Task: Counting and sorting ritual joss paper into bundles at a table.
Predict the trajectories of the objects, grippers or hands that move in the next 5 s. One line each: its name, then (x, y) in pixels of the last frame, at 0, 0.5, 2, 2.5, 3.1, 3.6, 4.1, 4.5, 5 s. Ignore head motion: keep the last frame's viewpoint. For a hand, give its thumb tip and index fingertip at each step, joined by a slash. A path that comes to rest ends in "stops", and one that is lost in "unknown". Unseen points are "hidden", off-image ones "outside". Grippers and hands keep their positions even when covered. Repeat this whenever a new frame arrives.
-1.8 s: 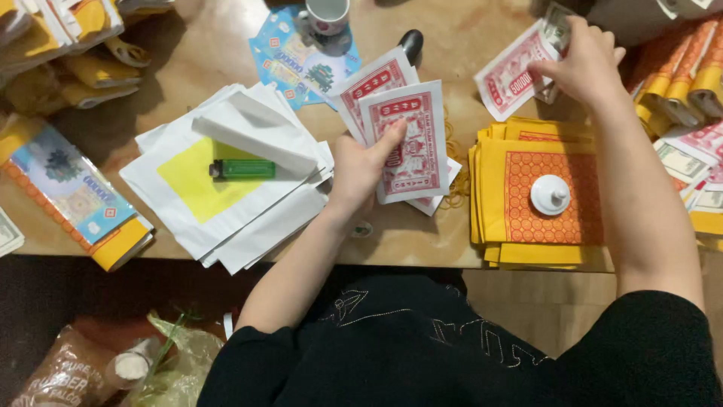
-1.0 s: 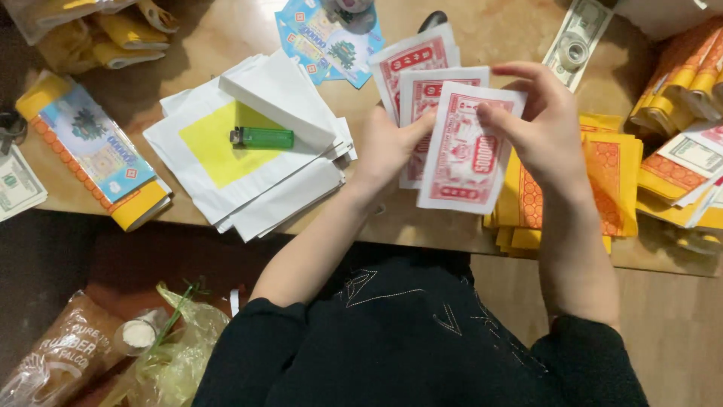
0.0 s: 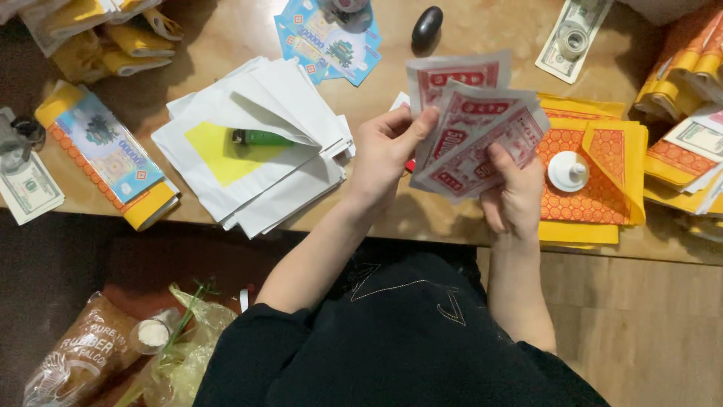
bunch of red-and-white joss notes: (454, 90) (465, 91) (445, 101) (452, 102) (453, 103) (453, 100) (452, 114) (442, 110) (439, 108)
left hand: (428, 113)/(438, 126) (421, 115)/(435, 117) (446, 146)/(444, 127) (453, 154)/(445, 147) (445, 149)/(444, 139) (438, 141)/(440, 128) (436, 141)/(414, 81) (429, 136)/(398, 85) (425, 132)/(418, 97)
right hand: (491, 147)/(497, 121) (499, 151)/(508, 127) (489, 163)/(498, 133) (492, 161)/(502, 133) (495, 161)/(509, 129) (498, 157)/(514, 125) (498, 157)/(510, 129) (495, 158)/(502, 129) (487, 161)/(497, 130)

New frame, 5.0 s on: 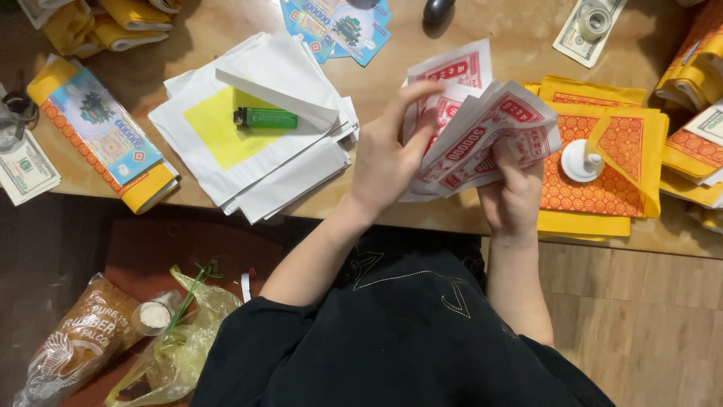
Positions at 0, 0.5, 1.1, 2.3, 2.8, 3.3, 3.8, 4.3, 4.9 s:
bunch of red-and-white joss notes: (450, 86) (435, 87) (444, 88) (445, 93) (452, 97) (425, 88) (416, 101) (412, 123) (405, 140)
bunch of red-and-white joss notes: (490, 140) (486, 141) (484, 144) (489, 150) (490, 151) (483, 142) (508, 147) (411, 190) (417, 179)
left hand: (434, 111)/(428, 72) (440, 124)/(445, 116) (441, 123)/(454, 118) (457, 150)/(464, 123) (460, 155)/(467, 127) (427, 119)/(428, 98) (393, 100)/(389, 63) (396, 148)/(404, 126) (387, 139)/(390, 122)
right hand: (498, 143)/(510, 111) (495, 143)/(505, 112) (496, 140)/(503, 114) (496, 144)/(504, 118) (495, 144)/(504, 116) (491, 143)/(504, 114) (523, 151)/(550, 120) (434, 195)/(426, 184) (432, 186)/(420, 161)

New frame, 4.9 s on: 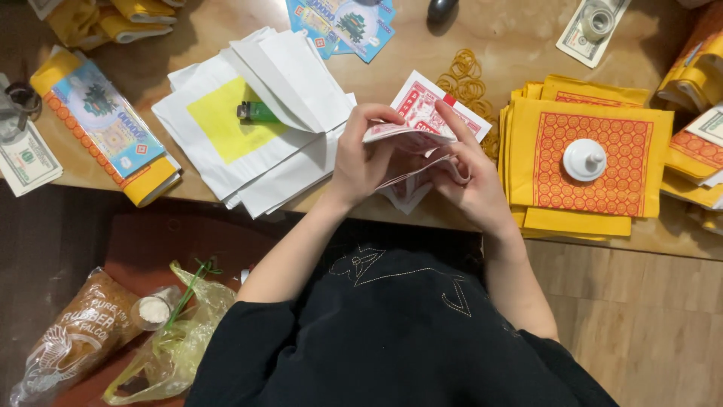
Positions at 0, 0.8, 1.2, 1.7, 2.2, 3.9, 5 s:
black oval stone: (442, 9) (442, 9) (442, 9) outside outside outside outside
bunch of red-and-white joss notes: (409, 136) (412, 122) (322, 14) outside outside outside outside
bunch of red-and-white joss notes: (420, 175) (416, 178) (547, 97) (479, 29) (590, 26) (638, 35) (657, 47)
left hand: (391, 135)/(394, 118) (393, 133)/(394, 114) (322, 33)/(327, 24) outside outside (538, 4)/outside (570, 11)/outside
right hand: (435, 183)/(424, 157) (433, 179)/(431, 164) (559, 82)/(564, 59) (476, 12)/(466, 10) (551, 9)/(548, 3) (710, 5)/(698, 11) (674, 24)/(666, 15)

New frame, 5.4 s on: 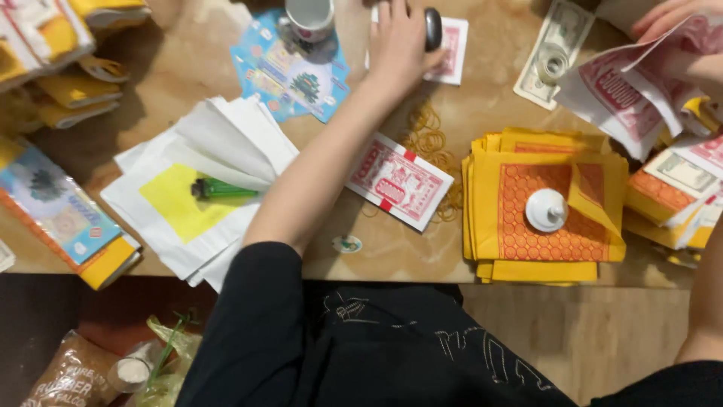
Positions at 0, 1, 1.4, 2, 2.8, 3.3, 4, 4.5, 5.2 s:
black oval stone: (432, 29) hidden hidden hidden (415, 36) (415, 36) (415, 36) (415, 36) hidden
bunch of red-and-white joss notes: (624, 90) (511, 184) (515, 207) (512, 204) (397, 217) (402, 209) (383, 217) (381, 224) (392, 239)
left hand: (448, 51)/(420, 7) (411, 110)/(443, 81) (438, 140)/(445, 109) (449, 152)/(437, 72) (374, 213)/(367, 200) (363, 206)/(353, 191) (355, 216)/(348, 193) (355, 222)/(348, 208) (351, 229)/(354, 213)
right hand: (656, 57)/(643, 48) (530, 145)/(535, 115) (528, 156)/(535, 122) (528, 149)/(535, 114) (404, 201)/(409, 183) (407, 192)/(416, 164) (383, 217)/(381, 198) (402, 213)/(409, 184) (427, 230)/(433, 224)

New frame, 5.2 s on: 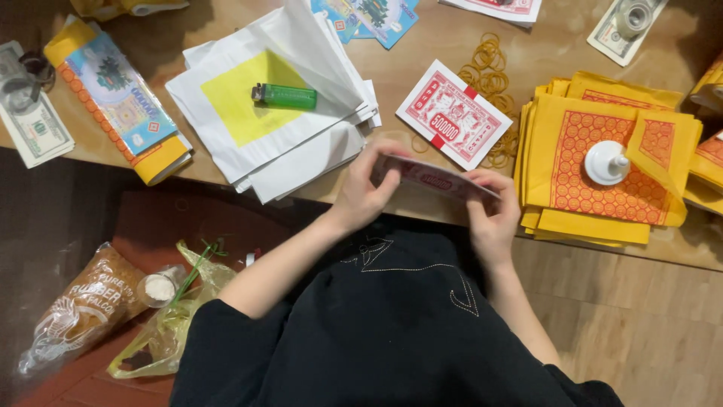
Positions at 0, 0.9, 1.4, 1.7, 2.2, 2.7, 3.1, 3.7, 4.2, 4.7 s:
bunch of red-and-white joss notes: (441, 181) (437, 194) (457, 105) (469, 54) outside outside outside (481, 2) stops
thick stack of red-and-white joss notes: (454, 114) (454, 114) (454, 114) (454, 114) (454, 114) (454, 114) (454, 114) (454, 114) (439, 126) (436, 136)
left hand: (398, 170)/(405, 153) (398, 195)/(402, 174) unknown
right hand: (468, 190)/(477, 183) (457, 198)/(470, 195) outside outside outside outside outside (508, 24)/(514, 22) (460, 133)/(467, 120) (424, 175)/(445, 137)

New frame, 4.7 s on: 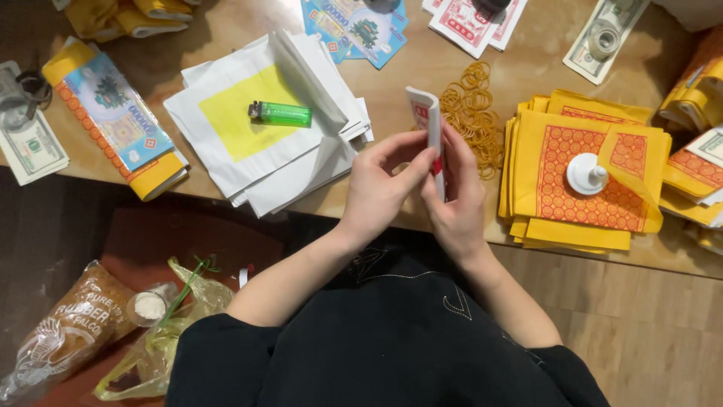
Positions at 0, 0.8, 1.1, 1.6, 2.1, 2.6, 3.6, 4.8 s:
thick stack of red-and-white joss notes: (430, 140) (429, 124) (431, 119) (443, 129) (437, 122) (424, 147) (436, 176) (407, 182)
sheaf of red-and-white joss notes: hidden hidden hidden hidden hidden hidden (566, 137) (48, 161)
left hand: (429, 155)/(431, 135) (428, 151)/(433, 133) (428, 153)/(428, 139) (446, 186)/(449, 161) (434, 168)/(439, 147) (414, 138)/(440, 125) (420, 155)/(422, 132) outside
right hand: (420, 177)/(439, 141) (438, 171)/(447, 129) (437, 172)/(445, 131) (454, 163)/(479, 125) (451, 166)/(455, 142) (433, 155)/(448, 120) (585, 152)/(619, 117) (408, 190)/(405, 143)

